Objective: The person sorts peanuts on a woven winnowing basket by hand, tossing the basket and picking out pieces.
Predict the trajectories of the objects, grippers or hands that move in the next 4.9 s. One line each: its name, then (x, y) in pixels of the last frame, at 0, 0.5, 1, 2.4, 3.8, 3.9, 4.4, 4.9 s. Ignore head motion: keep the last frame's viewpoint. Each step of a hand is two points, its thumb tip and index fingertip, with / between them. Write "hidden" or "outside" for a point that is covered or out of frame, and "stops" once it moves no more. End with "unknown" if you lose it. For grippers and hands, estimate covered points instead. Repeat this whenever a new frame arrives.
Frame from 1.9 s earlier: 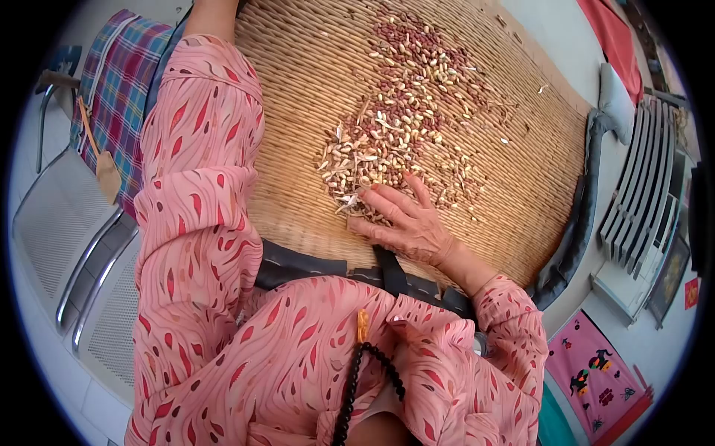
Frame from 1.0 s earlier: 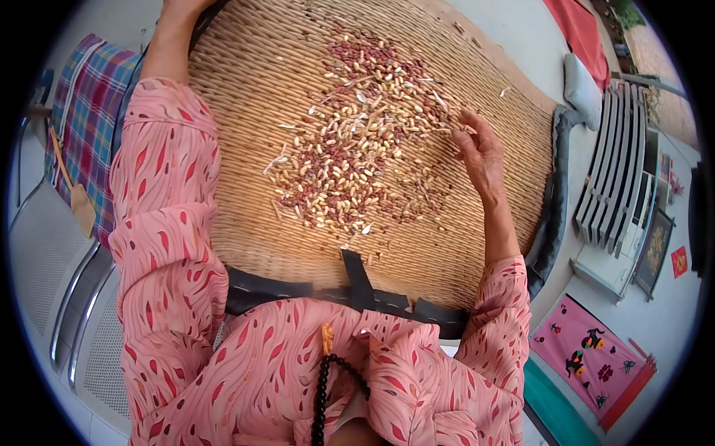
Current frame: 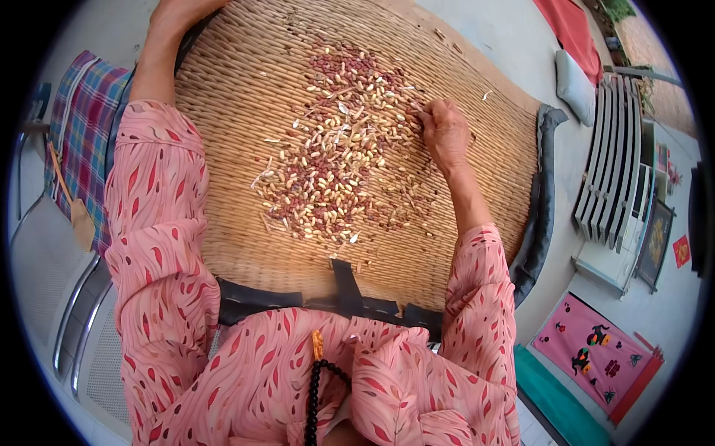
woven winnowing basket with black rim: (357, 158) (352, 154) (353, 154) (356, 153) (372, 140) (380, 139) (393, 176) (349, 195)
pile of red and pale peanuts: (344, 147) (340, 148) (342, 147) (342, 145) (353, 138) (357, 141) (375, 174) (339, 200)
left hand: outside (216, 2)/outside (215, 2)/(197, 1) (215, 5)/(195, 1) (211, 8)/(191, 4) (212, 9)/(189, 7) (159, 86)/(146, 68) (156, 131)/(148, 116)
right hand: (423, 114)/(431, 113) (369, 131)/(367, 125) (370, 140)/(364, 139) (394, 164)/(388, 166) (547, 175)/(567, 162) (547, 197)/(560, 184) (546, 220)/(565, 206) (507, 218)/(525, 199)

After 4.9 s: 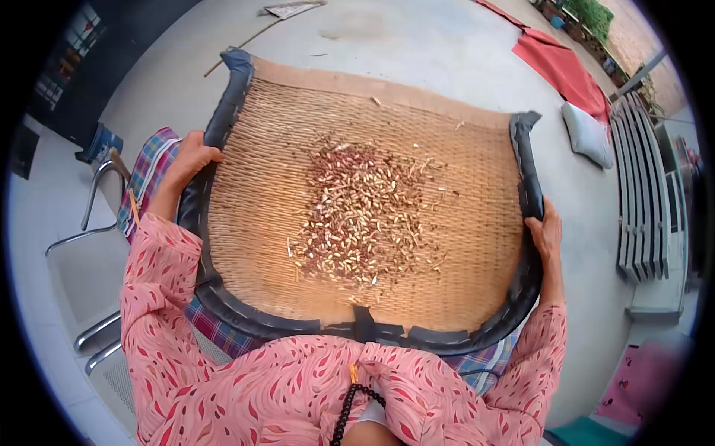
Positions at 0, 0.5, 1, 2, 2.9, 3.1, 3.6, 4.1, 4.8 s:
woven winnowing basket with black rim: (369, 206) (369, 213) (357, 216) (349, 248) (346, 250) (344, 248) stops
pile of red and pale peanuts: (360, 212) (360, 216) (350, 213) (333, 246) stops
left hand: (216, 155)/(211, 149) (218, 176)/(217, 172) (220, 191)/(219, 184) (223, 202)/(213, 192) (222, 197)/(213, 183) stops
right hand: (534, 218)/(544, 194) (527, 215)/(537, 189) (524, 221)/(534, 195) (499, 247)/(509, 222) (417, 223)/(420, 218) (419, 195)/(421, 193) (392, 197)/(396, 193) (390, 197)/(391, 195) (387, 202)/(384, 205)

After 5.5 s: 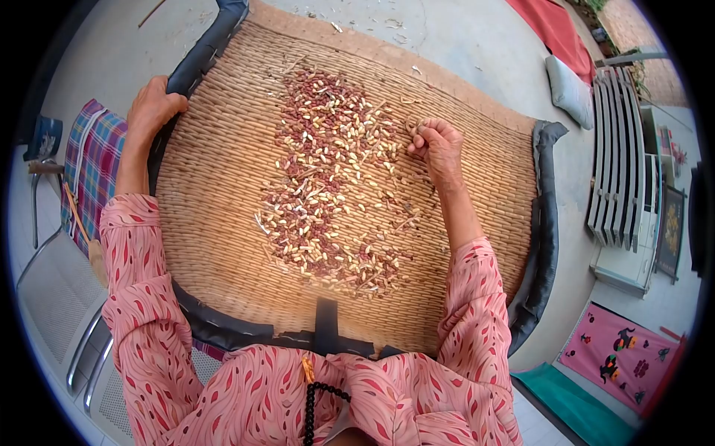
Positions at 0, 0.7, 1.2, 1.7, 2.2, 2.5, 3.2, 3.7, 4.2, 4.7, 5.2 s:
woven winnowing basket with black rim: (350, 184) (350, 180) (348, 182) (350, 184) (349, 185) (349, 185) (350, 179) (328, 168) (313, 198) (317, 208) (321, 206)
pile of red and pale peanuts: (332, 182) (333, 181) (331, 182) (332, 183) (332, 183) (332, 184) (333, 179) (329, 173) (320, 194) (327, 188) (330, 197)
left hand: (179, 104)/(168, 89) (179, 103)/(167, 89) (180, 104)/(167, 89) (180, 104)/(168, 90) (179, 102)/(168, 88) (180, 103)/(167, 88) (179, 101)/(169, 91) (174, 95)/(169, 87) (184, 101)/(173, 93) (180, 87)/(174, 74) (186, 89)/(177, 74)
right hand: (419, 129)/(418, 127) (425, 79)/(428, 79) (412, 119)/(413, 119) (424, 146)/(422, 140) (430, 135)/(427, 134) (435, 130)/(432, 132) (450, 62)/(440, 64) (355, 17)/(353, 25) (279, 156)/(277, 123) (282, 273)/(264, 263) (346, 217)/(342, 214)

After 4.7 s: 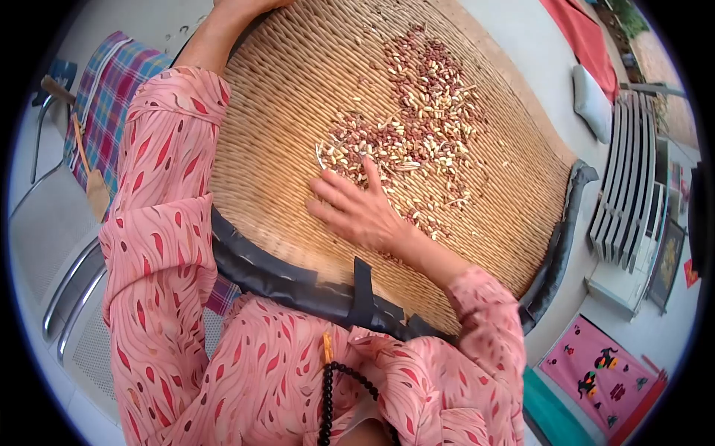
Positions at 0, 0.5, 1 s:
right hand: (335, 219)/(319, 204) (419, 170)/(417, 166) (411, 161)/(409, 161)

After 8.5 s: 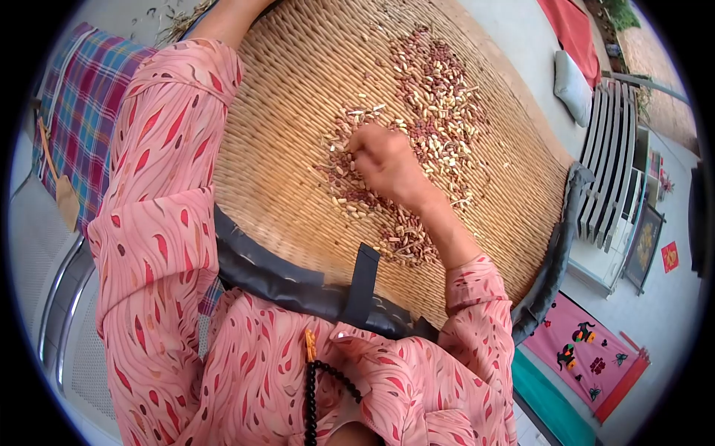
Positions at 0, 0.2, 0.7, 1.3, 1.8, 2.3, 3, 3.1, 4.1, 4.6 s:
woven winnowing basket with black rim: (391, 145) (393, 146) (394, 149) (395, 162) (435, 169) (454, 109) (462, 105) (480, 104) (441, 89) (423, 96)
pile of red and pale peanuts: (410, 143) (409, 144) (404, 136) (395, 152) (429, 162) (457, 131) (458, 154) (476, 148) (445, 100) (426, 91)
left hand: outside outside outside outside (282, 1)/outside outside outside outside (276, 28)/(274, 22) (261, 50)/(261, 46)
right hand: (381, 140)/(374, 134) (501, 91)/(496, 82) (333, 208)/(334, 178) (535, 219)/(541, 198) (547, 259)/(551, 252) (543, 226)/(547, 221) (548, 183)/(550, 184) (568, 179)/(569, 180) (532, 148)/(538, 153) (523, 147)/(528, 149)

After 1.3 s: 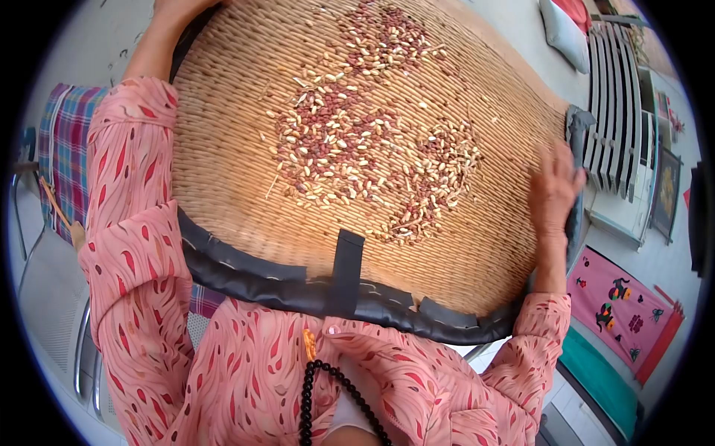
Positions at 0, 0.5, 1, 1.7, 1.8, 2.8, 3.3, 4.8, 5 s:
woven winnowing basket with black rim: (369, 139) (401, 136) (403, 67) (424, 63) (439, 56) (404, 53) (389, 65) (355, 114) (343, 113)
pile of red and pale peanuts: (366, 128) (393, 130) (414, 89) (432, 116) (447, 104) (410, 63) (391, 60) (355, 117) (347, 120)
left hand: outside (204, 20)/(195, 10) (159, 29)/(166, 16) (221, 5)/(219, 6) outside/(202, 1) (218, 41)/(217, 37) (214, 65)/(214, 62) (208, 56)/(196, 39) (207, 59)/(193, 39)
right hand: (540, 173)/(542, 149) (563, 217)/(567, 209) (552, 181)/(557, 175) (551, 133)/(554, 133) (571, 125)/(572, 125) (527, 98)/(535, 103) (518, 99)/(524, 100) (418, 75)/(414, 73) (376, 50)/(370, 48)

